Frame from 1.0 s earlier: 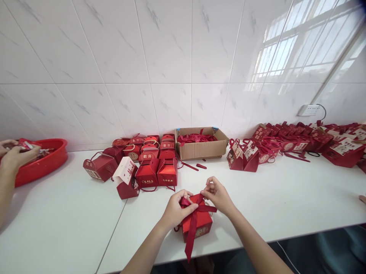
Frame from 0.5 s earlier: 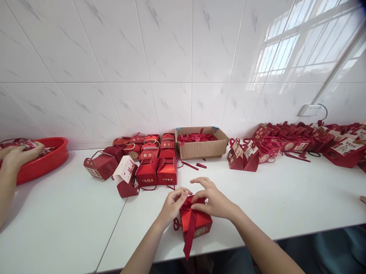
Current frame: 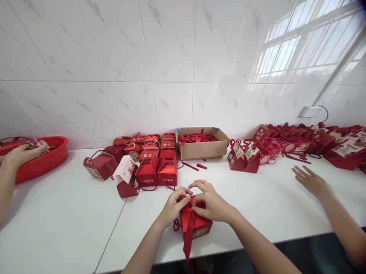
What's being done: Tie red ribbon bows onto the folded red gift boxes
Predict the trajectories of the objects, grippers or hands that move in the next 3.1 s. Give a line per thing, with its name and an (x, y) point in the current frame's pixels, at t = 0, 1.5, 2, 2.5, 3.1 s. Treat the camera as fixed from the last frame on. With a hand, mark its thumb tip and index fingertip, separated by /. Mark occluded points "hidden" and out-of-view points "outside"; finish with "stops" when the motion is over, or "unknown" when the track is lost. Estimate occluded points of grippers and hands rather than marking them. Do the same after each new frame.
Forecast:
red gift box with rope handle: (197, 221) (270, 186) stops
red satin ribbon: (191, 211) (273, 176) stops
red and cream illustrated gift box: (126, 177) (126, 177) (126, 177) (126, 177) (112, 207)

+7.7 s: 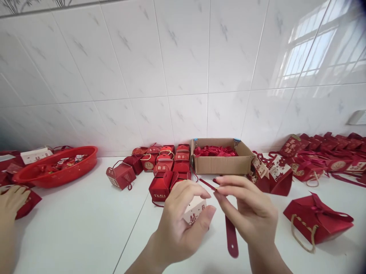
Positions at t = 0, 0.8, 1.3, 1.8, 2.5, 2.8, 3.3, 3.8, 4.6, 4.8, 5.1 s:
red and cream illustrated gift box: (195, 211) (191, 209) (191, 209) (191, 209) (191, 209) (188, 221) (186, 193) (192, 184) (198, 187) stops
dark red handle strap: (230, 232) (205, 212) (208, 214) (211, 213) (200, 197) (201, 202) (211, 201) (209, 192) (203, 195) (203, 195) (202, 200)
left hand: (208, 207)/(210, 203) (199, 196)/(205, 195) (198, 192)/(204, 196) (196, 188)/(202, 194) (196, 191)/(196, 197) (191, 221)/(185, 205) (188, 181)/(182, 162) (186, 170)/(184, 168) (193, 183)/(194, 182) (195, 186)/(195, 184) (198, 196)/(197, 193)
right hand: (219, 198)/(218, 193) (210, 193)/(202, 186) (209, 191)/(205, 190) (208, 189)/(206, 185) (205, 198)/(201, 197) (209, 197)/(206, 196) (217, 192)/(216, 191) (211, 184)/(211, 184) (208, 184)/(203, 188) (208, 187)/(204, 191) (208, 193)/(215, 181)

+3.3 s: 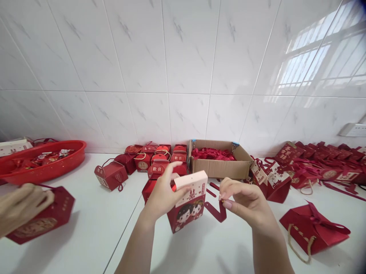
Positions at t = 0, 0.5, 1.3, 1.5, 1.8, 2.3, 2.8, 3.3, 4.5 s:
red and cream illustrated gift box: (188, 202) (197, 194) (206, 198) (206, 199) (207, 202) (215, 195) (204, 200) (208, 197) (210, 192)
dark red handle strap: (217, 213) (214, 202) (207, 206) (207, 206) (208, 213) (202, 195) (176, 193) (191, 203) (201, 212)
left hand: (188, 187)/(182, 165) (188, 175)/(185, 172) (196, 191)/(198, 190) (198, 194)/(200, 194) (203, 207)/(203, 205) (201, 196)/(194, 187) (170, 192)/(151, 171) (193, 201)/(204, 198) (194, 210)/(208, 206)
right hand: (224, 203)/(224, 202) (215, 193)/(216, 193) (212, 193)/(208, 198) (213, 196)/(210, 201) (213, 203)/(223, 190) (224, 194)/(236, 193) (207, 210)/(213, 209) (209, 210)/(214, 212) (214, 206)/(219, 209)

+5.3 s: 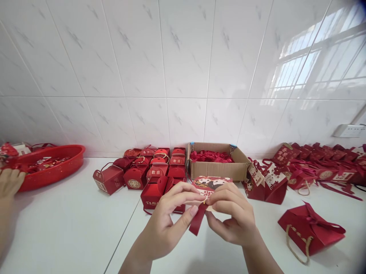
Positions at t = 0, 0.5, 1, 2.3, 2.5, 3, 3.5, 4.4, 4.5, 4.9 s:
red and cream illustrated gift box: (209, 191) (204, 193) (209, 193) (243, 185) stops
red gift box with red cord handle: (176, 196) (176, 196) (176, 196) (176, 196) (176, 196) (178, 198) (186, 199) (186, 223) stops
left hand: (195, 208)/(207, 201) (190, 217)/(211, 217) (200, 218)/(219, 214) (168, 178)/(167, 170) (176, 178)/(175, 180) (186, 182)/(183, 187) (184, 183)/(181, 188) (180, 216)/(179, 216) stops
right hand: (211, 207)/(213, 215) (209, 211)/(213, 215) (216, 207)/(219, 212) (288, 170)/(294, 169) (286, 170)/(292, 168) (311, 175)/(319, 175) (327, 180)/(339, 181) (215, 170)/(212, 162) (212, 169)/(214, 159) (217, 170)/(219, 164)

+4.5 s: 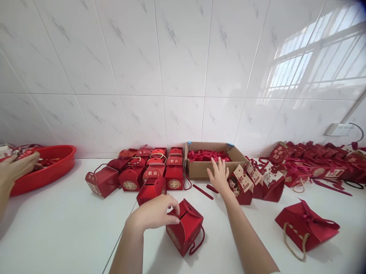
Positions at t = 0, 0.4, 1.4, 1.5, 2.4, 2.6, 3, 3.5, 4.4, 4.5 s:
red satin ribbon: hidden hidden hidden hidden (232, 189) (218, 217) (217, 218) (208, 191) (210, 229) (210, 229)
left hand: (178, 220)/(177, 219) (178, 219)/(177, 220) (179, 222)/(181, 221) (179, 222)/(180, 222) (191, 210)/(192, 203) (206, 206)/(213, 208) (197, 196)/(202, 196) (192, 188)/(191, 196) (181, 219)/(183, 216) (183, 218)/(184, 216)
right hand: (210, 169)/(212, 159) (215, 170)/(217, 163) (220, 169)/(221, 161) (221, 168)/(219, 164) (246, 193)/(252, 190) (228, 197)/(226, 196) (228, 191)/(222, 188) (221, 193)/(219, 181) (203, 209)/(211, 218) (205, 208)/(213, 217)

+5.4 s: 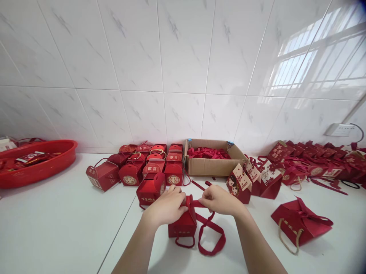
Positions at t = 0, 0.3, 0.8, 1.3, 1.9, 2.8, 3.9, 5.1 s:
red gift box with red cord handle: (182, 219) (182, 219) (182, 219) (182, 218) (187, 215) (190, 218) (191, 214) (191, 214)
red satin ribbon: (207, 222) (206, 221) (206, 224) (204, 219) (201, 211) (183, 198) (199, 206) (200, 201)
left hand: (186, 206)/(183, 210) (188, 204)/(185, 211) (189, 197)/(189, 204) (175, 209)/(173, 208) (175, 202)/(177, 197) (180, 201)/(180, 202) unknown
right hand: (201, 202)/(210, 211) (201, 204)/(209, 211) (197, 197)/(193, 190) (201, 183)/(202, 191) (193, 186)/(196, 197) (184, 195)/(182, 206) (210, 212)/(206, 208) (225, 180)/(225, 182)

